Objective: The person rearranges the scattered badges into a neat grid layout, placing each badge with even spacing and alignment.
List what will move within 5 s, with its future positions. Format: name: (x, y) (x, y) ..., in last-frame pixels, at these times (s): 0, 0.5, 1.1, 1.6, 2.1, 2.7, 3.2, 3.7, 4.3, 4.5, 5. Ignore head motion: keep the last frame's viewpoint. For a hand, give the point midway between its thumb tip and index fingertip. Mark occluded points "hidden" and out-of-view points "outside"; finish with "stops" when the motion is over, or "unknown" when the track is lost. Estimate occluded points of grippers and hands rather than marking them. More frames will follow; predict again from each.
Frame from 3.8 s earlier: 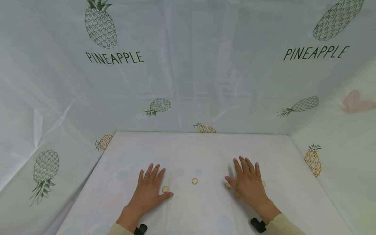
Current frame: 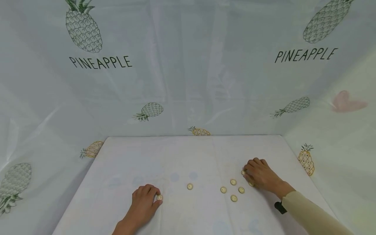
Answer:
round gold badge: (243, 173) (242, 170) (240, 167) (237, 166) (234, 158) (222, 153) (218, 151) stops
right hand: (248, 175) (248, 172) (246, 169) (242, 168) (239, 160) (226, 154) (222, 153) (222, 153) (229, 150) (234, 153) (244, 170)

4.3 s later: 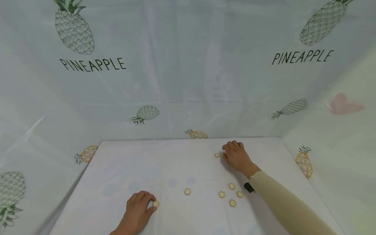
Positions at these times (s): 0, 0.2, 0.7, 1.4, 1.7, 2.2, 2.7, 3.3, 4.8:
round gold badge: (249, 187) (249, 187) (249, 187) (249, 187) (248, 188) (247, 185) (244, 183) stops
right hand: (227, 153) (232, 156) (243, 173) (254, 187) (252, 188) (251, 187) (248, 186) stops

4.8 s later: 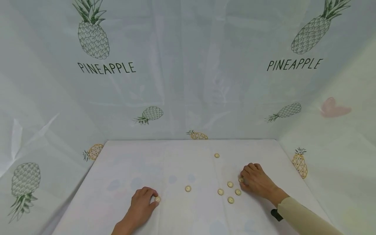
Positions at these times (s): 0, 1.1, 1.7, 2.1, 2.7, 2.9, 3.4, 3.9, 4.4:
round gold badge: (241, 180) (232, 168) (215, 158) (206, 155) stops
right hand: (246, 182) (237, 170) (218, 159) (210, 157) (209, 156) (208, 156) (208, 156) (209, 155) (227, 163)

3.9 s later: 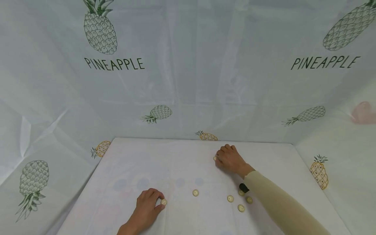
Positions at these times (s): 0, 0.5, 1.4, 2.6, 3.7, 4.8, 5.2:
round gold badge: (267, 198) (267, 198) (267, 198) (267, 196) (265, 195) (265, 194) (263, 191)
right hand: (220, 159) (239, 168) (274, 199) (270, 199) (270, 200) (271, 199) (270, 193)

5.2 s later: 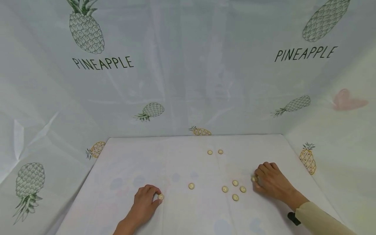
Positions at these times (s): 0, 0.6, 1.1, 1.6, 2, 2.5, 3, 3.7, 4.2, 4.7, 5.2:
round gold badge: (254, 179) (244, 169) (219, 158) (201, 152) (196, 151) stops
right hand: (260, 180) (249, 171) (223, 160) (205, 153) (199, 153) (199, 154) (199, 154) (210, 150) (231, 156) (241, 173) (238, 184)

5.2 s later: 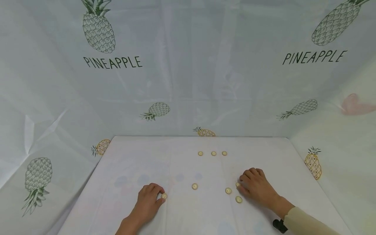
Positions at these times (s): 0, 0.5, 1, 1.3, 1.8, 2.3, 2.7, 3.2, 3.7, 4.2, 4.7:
round gold badge: (238, 185) (237, 183) (237, 183) (237, 184) (236, 184) (236, 184) (236, 184) (237, 178) (234, 169) (228, 165) (227, 164)
right hand: (243, 187) (243, 187) (240, 187) (242, 188) (240, 187) (240, 187) (241, 186) (242, 180) (239, 171) (232, 166) (231, 166)

